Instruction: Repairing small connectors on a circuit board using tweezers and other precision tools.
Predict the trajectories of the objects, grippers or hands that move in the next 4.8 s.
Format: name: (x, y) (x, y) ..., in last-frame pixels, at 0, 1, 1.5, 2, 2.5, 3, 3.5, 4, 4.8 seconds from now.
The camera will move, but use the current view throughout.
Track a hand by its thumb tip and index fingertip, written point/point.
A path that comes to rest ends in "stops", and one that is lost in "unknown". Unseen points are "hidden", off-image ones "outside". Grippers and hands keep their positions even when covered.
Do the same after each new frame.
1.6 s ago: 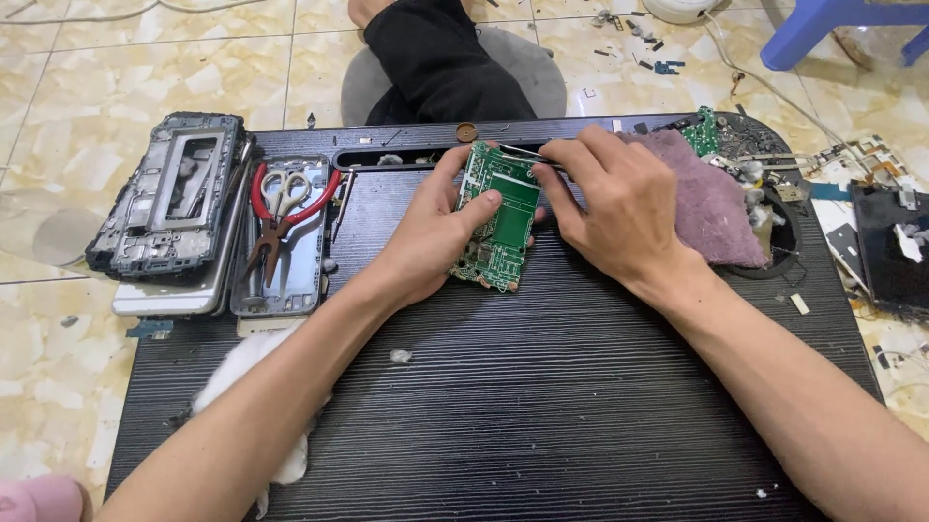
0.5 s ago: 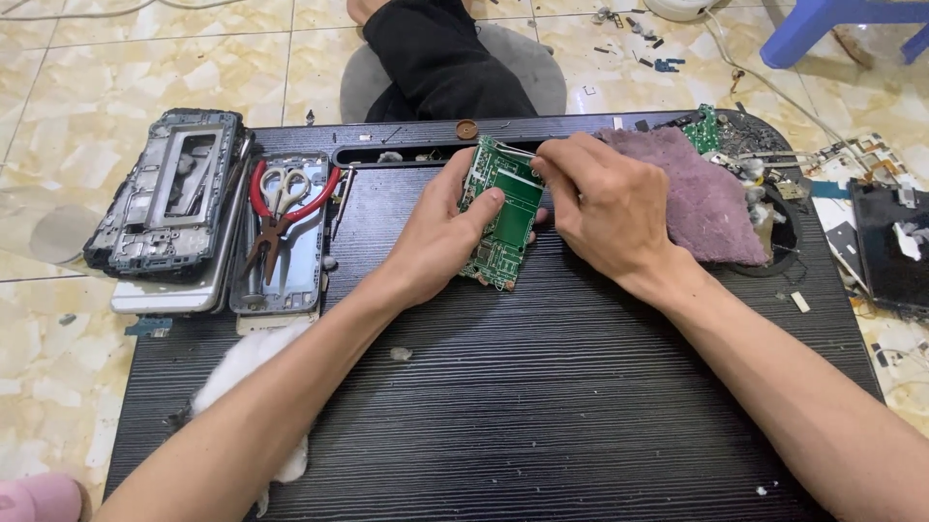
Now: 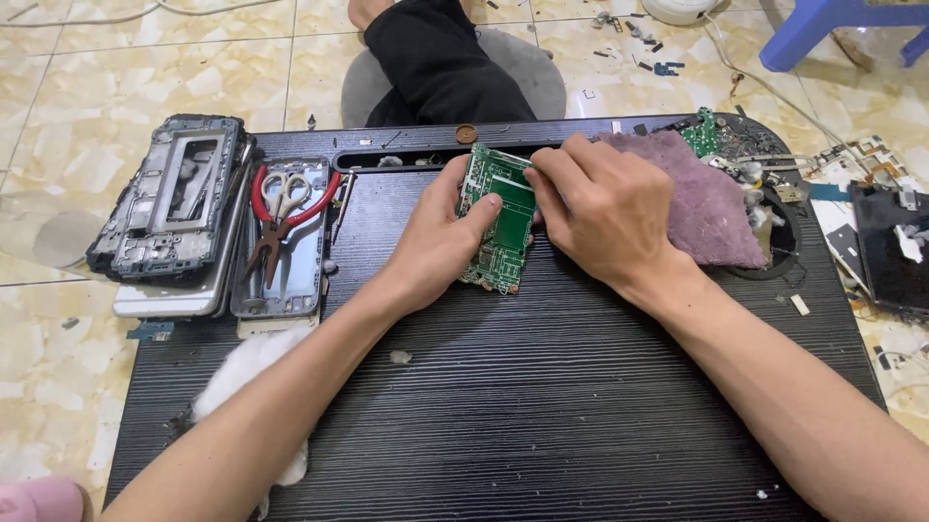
curved metal tweezers: (533, 165) (533, 164) (535, 162) (532, 164) (534, 163) (556, 158) (550, 164) (551, 165) (548, 172)
left hand: (492, 197)/(490, 153) (493, 196)/(505, 151) (501, 193)/(510, 149) (494, 193)/(508, 153) (489, 183)/(499, 148) (486, 198)/(500, 164) (505, 192)/(522, 162) (506, 195)/(524, 162) (508, 210)/(515, 167)
right hand: (534, 163)/(543, 168) (528, 161)/(532, 170) (526, 160)/(521, 171) (523, 161)/(517, 170) (526, 162)/(526, 172) (561, 156)/(545, 152) (548, 160)/(539, 156) (550, 158)/(542, 159) (547, 167)/(537, 177)

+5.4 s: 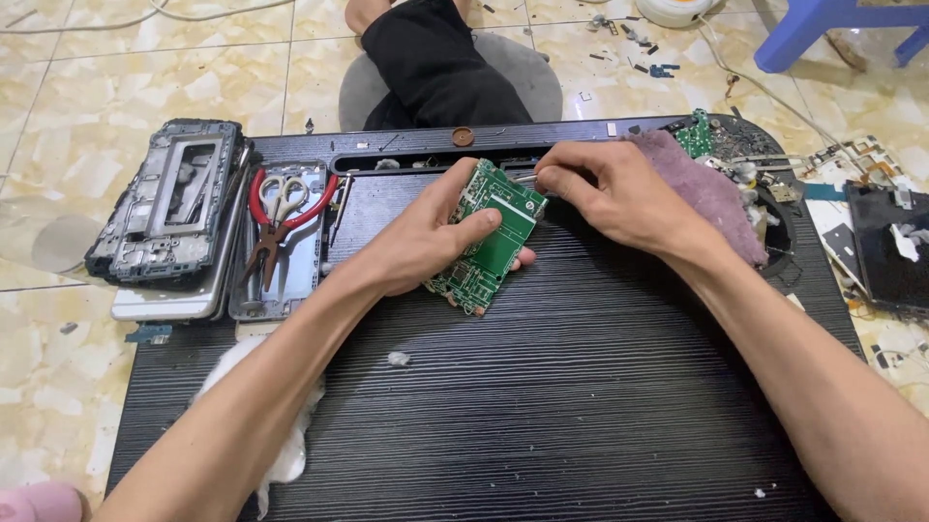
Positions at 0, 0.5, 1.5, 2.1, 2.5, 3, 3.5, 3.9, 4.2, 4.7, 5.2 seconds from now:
green circuit board: (486, 236) (487, 237) (489, 231) (477, 218) (466, 211) (483, 222) (486, 222) (485, 220) (477, 217) stops
left hand: (497, 218)/(503, 182) (487, 212)/(458, 170) (488, 191)/(490, 163) (477, 186)/(474, 159) (473, 188)/(448, 152) (488, 197)/(451, 170) (490, 200)/(458, 170) (482, 193)/(456, 165) (471, 177)/(450, 161) (470, 164)/(460, 166) (474, 166)/(465, 161)
right hand: (538, 169)/(533, 187) (529, 173)/(533, 180) (532, 163)/(526, 163) (533, 169)/(531, 162) (524, 174)/(528, 170) (517, 180)/(517, 170) (522, 177)/(518, 178) (525, 175)/(519, 175) (524, 174)/(523, 173) (523, 175)/(526, 175) (530, 161)/(528, 169)

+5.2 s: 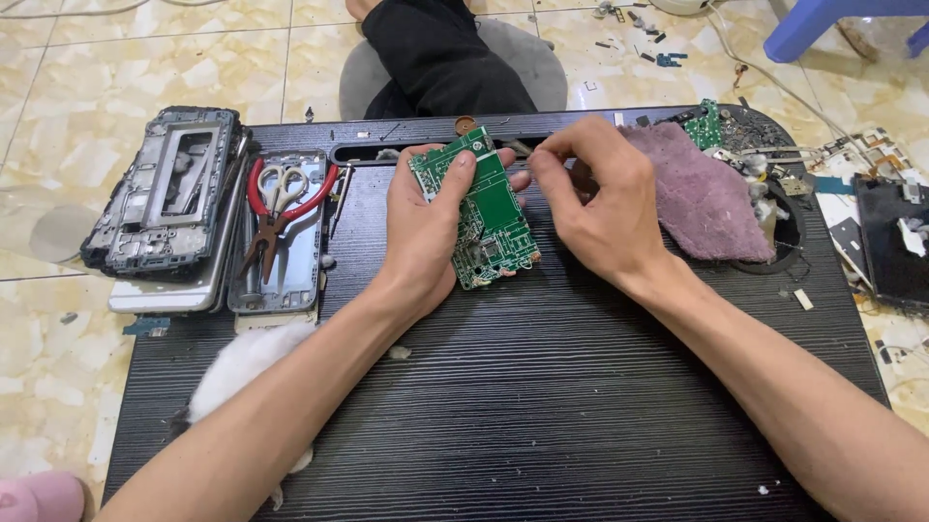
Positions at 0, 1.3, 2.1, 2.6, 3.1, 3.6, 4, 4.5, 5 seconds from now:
curved metal tweezers: (555, 167) (542, 191) (531, 192) (527, 184) (528, 181) (528, 184) (527, 184) (529, 185) (530, 191)
left hand: (476, 154)/(466, 149) (480, 145)/(475, 148) (469, 142)/(463, 154) (455, 155)/(455, 164) (470, 145)/(469, 157) (462, 146)/(460, 161) (467, 151)/(467, 162) (461, 150)/(459, 161) (472, 141)/(474, 157)
right hand: (533, 149)/(531, 158) (528, 148)/(518, 178) (524, 160)/(518, 185) (521, 166)/(515, 185) (523, 166)/(516, 184) (523, 165)/(517, 184) (519, 166)/(515, 186) (523, 163)/(517, 184) (526, 161)/(523, 187)

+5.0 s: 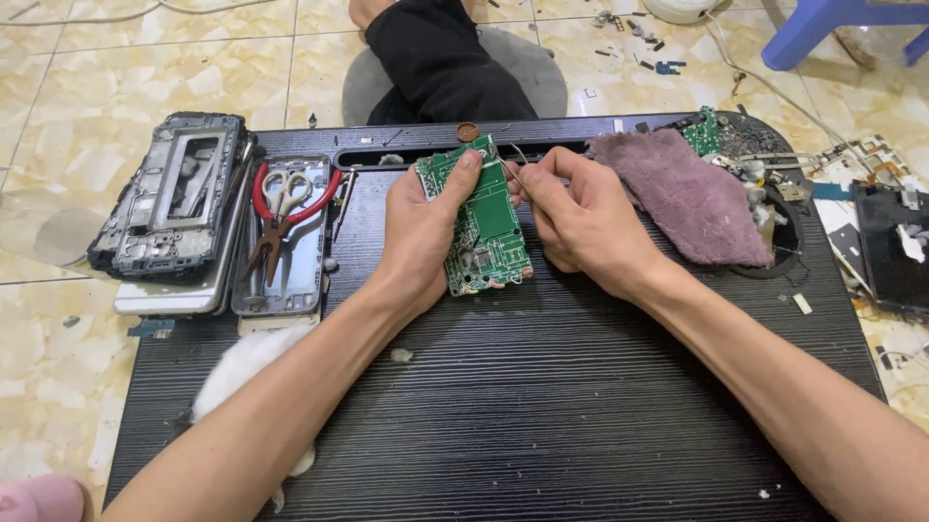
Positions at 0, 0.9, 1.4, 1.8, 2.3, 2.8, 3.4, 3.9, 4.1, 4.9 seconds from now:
green circuit board: (473, 215) (476, 217) (477, 217) (479, 215) (478, 210) (477, 211) (479, 216) (478, 226) (477, 227) (474, 233)
curved metal tweezers: (533, 197) (533, 196) (534, 190) (537, 191) (541, 180) (539, 181) (546, 188) (562, 201) stops
left hand: (476, 148)/(477, 163) (477, 150)/(480, 165) (474, 158)/(478, 169) (483, 148)/(483, 159) (483, 140)/(493, 162) (485, 140)/(490, 160) (489, 154)/(491, 171) (506, 153)/(509, 171) (498, 162)/(505, 178) (505, 169)/(514, 180)
right hand: (529, 168)/(526, 194) (530, 167)/(529, 192) (527, 169)/(525, 190) (534, 158)/(531, 187) (526, 173)/(528, 189) (520, 173)/(525, 189) (528, 166)/(536, 193) (536, 173)/(547, 203) stops

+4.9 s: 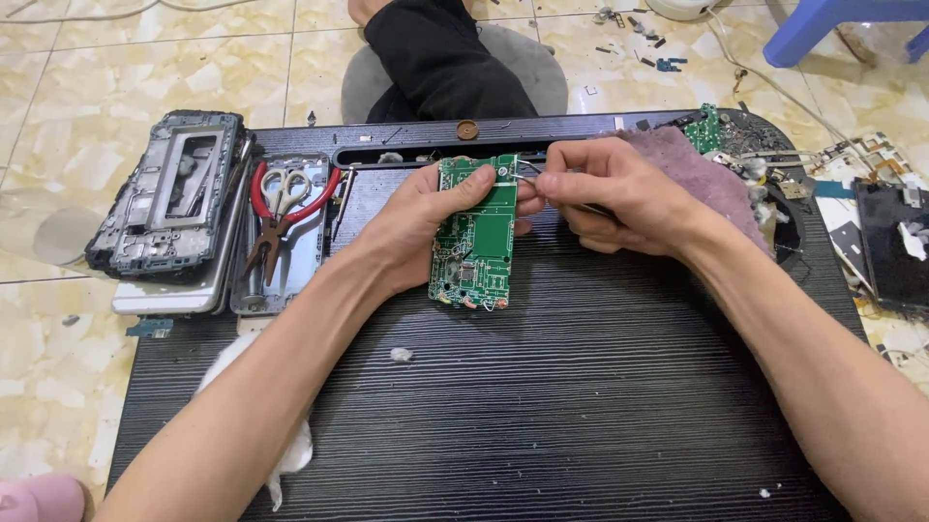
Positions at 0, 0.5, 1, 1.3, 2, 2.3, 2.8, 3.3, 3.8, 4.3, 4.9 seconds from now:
green circuit board: (473, 232) (473, 232) (480, 224) (482, 224) (480, 228) (482, 227) (483, 233) (481, 219) stops
curved metal tweezers: (569, 199) (569, 200) (569, 196) (569, 195) (569, 200) (570, 200) (575, 206) (565, 198) (550, 174) (556, 161) (542, 180)
left hand: (504, 167)/(514, 179) (500, 160)/(523, 180) (499, 158)/(518, 176) (500, 156)/(519, 174) (503, 162)/(517, 179) (506, 159)/(520, 179) (505, 168)/(510, 179) (504, 168)/(497, 162) (481, 163)/(486, 140) (485, 177)/(481, 136) (477, 172)/(478, 129)
right hand: (540, 179)/(550, 201) (541, 184)/(549, 199) (543, 177)/(543, 194) (545, 173)/(551, 193) (540, 176)/(550, 199) (543, 177)/(551, 200) (541, 188)/(555, 213) (535, 172)/(541, 197) (532, 161)/(534, 183) (532, 158)/(531, 152) (522, 173)/(525, 173)

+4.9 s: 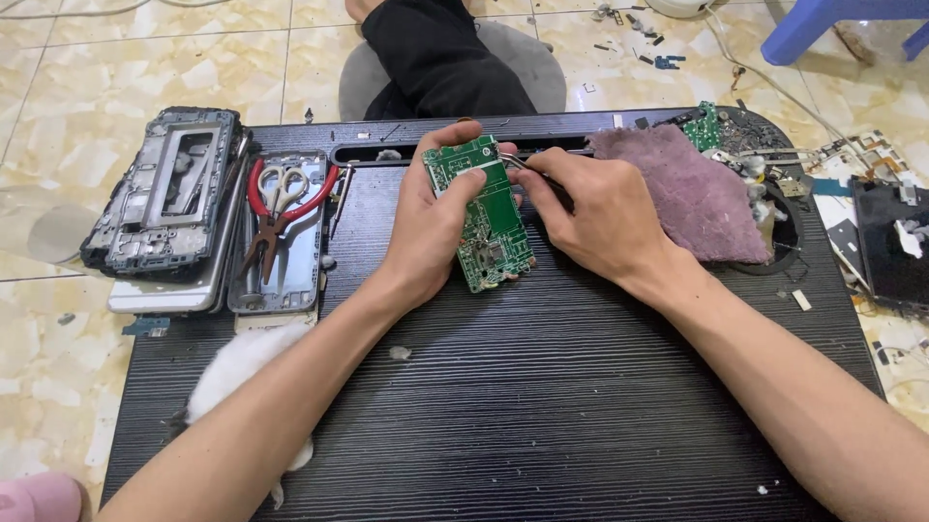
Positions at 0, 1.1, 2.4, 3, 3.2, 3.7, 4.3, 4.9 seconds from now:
green circuit board: (479, 213) (492, 223) (491, 209) (496, 208) (498, 210) (496, 215) (475, 212) (441, 186)
curved metal tweezers: (541, 178) (528, 178) (543, 168) (543, 167) (542, 169) (546, 166) (551, 161) (568, 200)
left hand: (475, 171)/(477, 127) (514, 191)/(483, 137) (499, 162)/(483, 172) (506, 176)/(518, 170) (496, 173)/(514, 171) (489, 171)/(499, 144) (469, 171)/(475, 143) (451, 140)/(491, 134)
right hand: (521, 171)/(524, 172) (523, 176)/(518, 166) (526, 166)/(521, 159) (533, 165)/(524, 160) (536, 166)/(526, 172) (535, 165)/(532, 154) (540, 158)/(538, 156) (402, 237)/(408, 222)

